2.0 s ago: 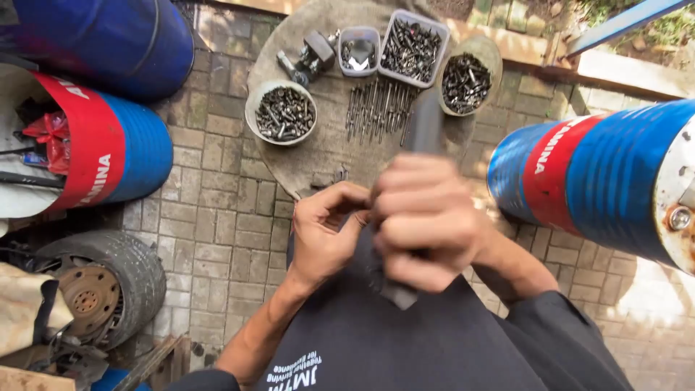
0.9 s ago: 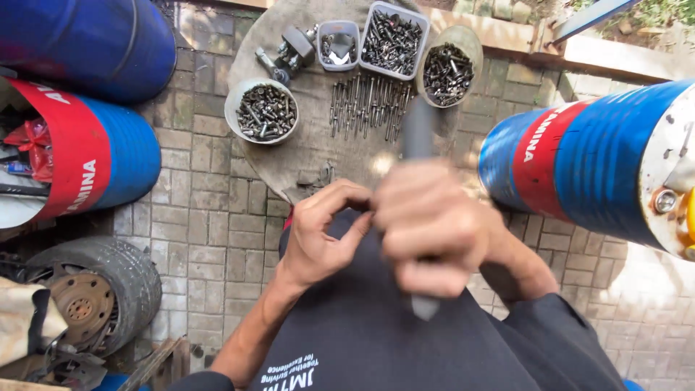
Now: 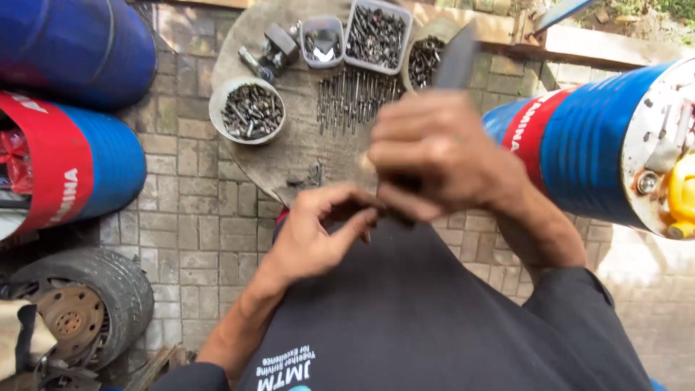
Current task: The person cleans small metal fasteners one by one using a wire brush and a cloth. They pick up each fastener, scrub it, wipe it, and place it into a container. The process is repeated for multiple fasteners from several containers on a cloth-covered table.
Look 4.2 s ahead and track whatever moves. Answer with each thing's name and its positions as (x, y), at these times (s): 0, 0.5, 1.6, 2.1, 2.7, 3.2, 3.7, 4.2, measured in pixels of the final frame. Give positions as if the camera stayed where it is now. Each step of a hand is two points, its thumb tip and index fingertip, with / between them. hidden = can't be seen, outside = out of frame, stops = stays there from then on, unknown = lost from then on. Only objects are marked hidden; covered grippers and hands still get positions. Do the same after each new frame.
wire brush with dark handle: (431, 125) (415, 126) (384, 180) (426, 128) (436, 168) (395, 156) (382, 177) (375, 175)
small silver nut: (380, 211) hidden hidden (365, 210) (375, 215) (310, 177) (314, 176) (317, 174)
left hand: (376, 212)/(380, 212) (366, 205)/(368, 201) (354, 211)/(351, 232) (358, 208)/(362, 207) (372, 214)/(381, 216) (311, 177)/(309, 176) (320, 187)/(312, 180) (319, 177)/(313, 167)
right hand: (365, 174)/(411, 172) (353, 173)/(377, 179) (355, 240)/(375, 231) (386, 129)/(423, 152) (410, 170)/(451, 191) (367, 140)/(381, 151) (354, 163)/(366, 171) (346, 162)/(347, 162)

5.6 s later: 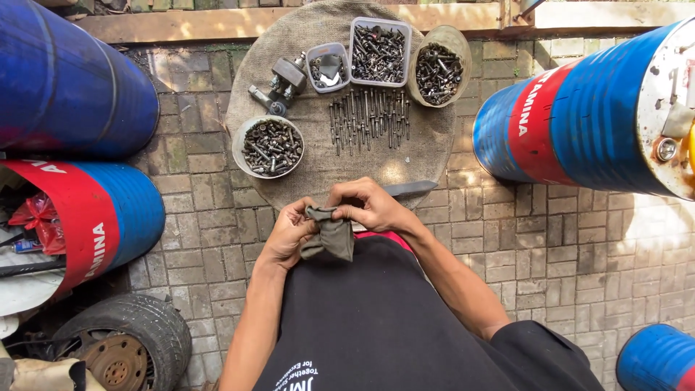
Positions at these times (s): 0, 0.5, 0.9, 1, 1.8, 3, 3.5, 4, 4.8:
small olive-grey rag: (328, 234) (329, 218) (339, 189) (340, 189) (337, 216) (306, 177) stops
small silver nut: hidden hidden hidden hidden hidden (402, 163) (402, 152) (404, 146) (406, 146)
left hand: (325, 220)/(318, 212) (333, 214)/(315, 204) (336, 192)/(321, 179) (334, 191)/(330, 183) (337, 217)/(330, 211) (313, 186)/(298, 180) stops
right hand: (327, 212)/(329, 214) (330, 198)/(322, 202) (337, 170)/(334, 170) (342, 175)/(339, 162) (340, 207)/(338, 202) (401, 169)/(407, 173) (402, 155)/(404, 158) (404, 147)/(407, 150) (404, 148)/(407, 151)

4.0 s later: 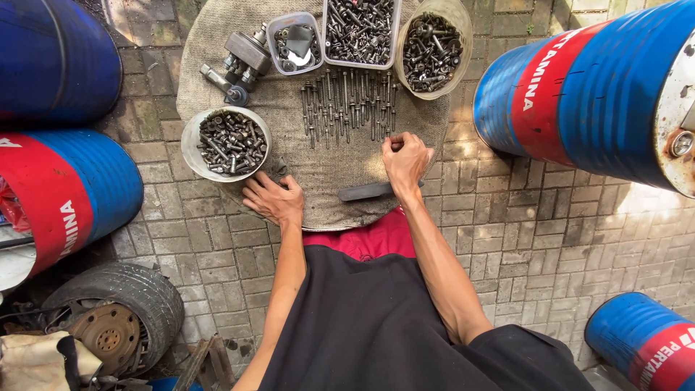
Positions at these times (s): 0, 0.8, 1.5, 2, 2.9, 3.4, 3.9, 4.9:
small silver nut: (388, 138) (389, 139) (394, 155) stops
right hand: (387, 141)/(390, 144) (387, 141)/(390, 145) (415, 142)/(414, 146) (431, 147)/(433, 151) (421, 67)/(431, 64) (446, 66)/(453, 69) (461, 63)/(463, 65) (433, 60)/(438, 61)

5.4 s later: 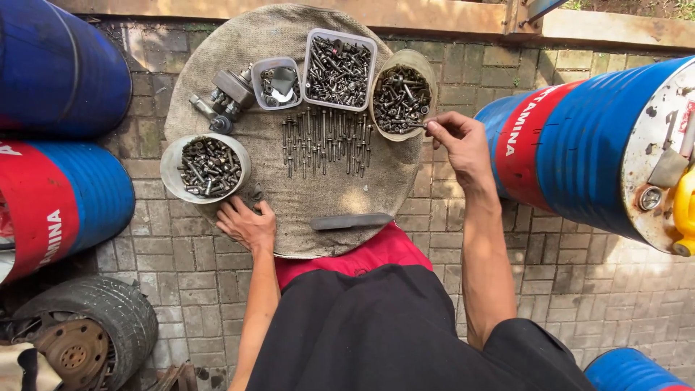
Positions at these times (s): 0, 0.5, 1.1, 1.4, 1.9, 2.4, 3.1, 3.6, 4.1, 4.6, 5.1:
wire brush with dark handle: (351, 222) (351, 222) (351, 222) (341, 236) (370, 237) (378, 321) (354, 278) (365, 322) (372, 315) (372, 240) (339, 220)
small metal bolt: (424, 127) (352, 210) (325, 243) (320, 256) (326, 272) (335, 279) (328, 293) (339, 304) (351, 315) (344, 316) (256, 273)
left hand: (257, 208)/(241, 203) (355, 229)/(348, 204) (328, 243)/(336, 239) (319, 256)/(323, 253) (326, 275)/(324, 269) (332, 279)/(334, 275) (328, 287)/(331, 292) (344, 300)/(348, 314) (347, 313)/(349, 318) (337, 315)/(341, 320) (256, 279)/(255, 272)
right hand: (428, 124)/(426, 122) (357, 207)/(355, 206) (338, 237)/(338, 212) (340, 228)/(331, 212) (378, 265)/(351, 244) (366, 374)/(360, 339) (334, 319)/(337, 313) (352, 369)/(373, 362) (349, 362)/(374, 352) (329, 282)/(354, 278) (296, 201)/(312, 207)

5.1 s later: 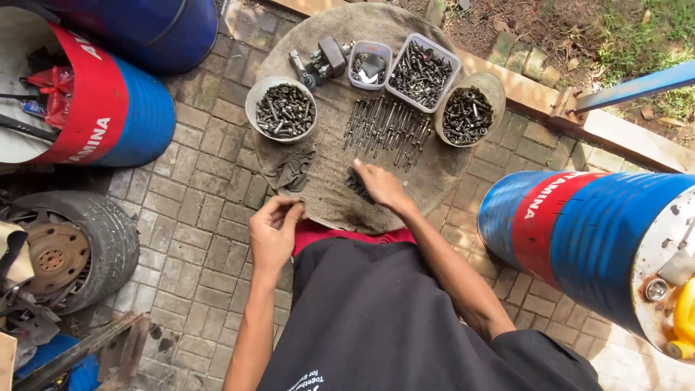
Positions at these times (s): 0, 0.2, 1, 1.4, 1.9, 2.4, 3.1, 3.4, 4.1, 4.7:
wire brush with dark handle: (378, 195) (362, 202) stops
small olive-grey rag: (291, 169) (291, 169) (285, 179) (305, 210) (340, 239) (333, 259) (337, 231) (346, 232) (379, 230) (447, 226)
small metal bolt: (302, 202) (287, 198) (274, 212) hidden hidden hidden hidden hidden hidden (338, 177)
left hand: (300, 206)/(301, 201) (286, 202)/(286, 198) (274, 217)/(273, 213) (294, 232)/(303, 227) (323, 235)/(339, 229) (331, 248)/(340, 246) (325, 235)/(339, 230) (330, 237)/(342, 229) (369, 236)/(372, 247) (338, 181)/(334, 174)
right hand: (351, 161)/(355, 178) (336, 191)/(347, 183) (297, 183)/(297, 172) (316, 226)/(309, 219) (338, 233)/(348, 232) (337, 251)/(347, 247) (343, 243)/(342, 236) (351, 250)/(351, 234) (377, 241)/(383, 237) (466, 213)/(456, 200)

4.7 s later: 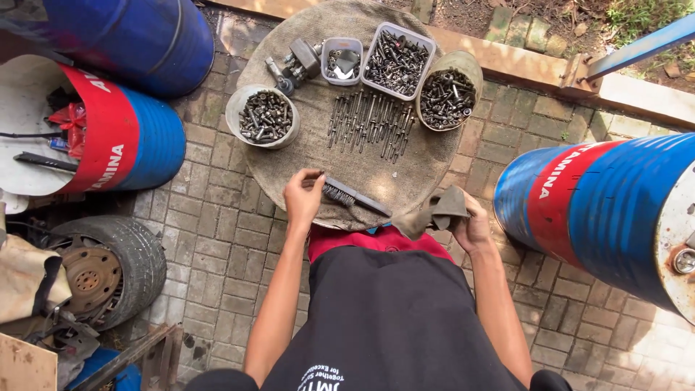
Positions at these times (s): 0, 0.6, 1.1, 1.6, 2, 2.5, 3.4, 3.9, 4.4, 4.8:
small olive-grey rag: (437, 213) (441, 225) (438, 224) (438, 223) (439, 222) (441, 223) (290, 204) (297, 169) stops
small metal bolt: (324, 175) (330, 144) stops
left hand: (324, 179)/(320, 172) (338, 153)/(334, 150) (339, 154)/(334, 152) (339, 154)/(335, 152) (339, 153)/(334, 152) (328, 155)/(323, 156) (293, 202)/(300, 203) (304, 162)/(292, 165) (299, 159)/(291, 163) (301, 153)/(294, 157)
right hand: (457, 197)/(446, 185) (460, 216)/(452, 207) (453, 216)/(447, 208) (452, 214)/(445, 210) (451, 210)/(442, 210) (455, 211)/(445, 210) (389, 227)/(382, 217) (394, 221)/(391, 219) (394, 195)/(394, 195) (389, 76)/(386, 70)

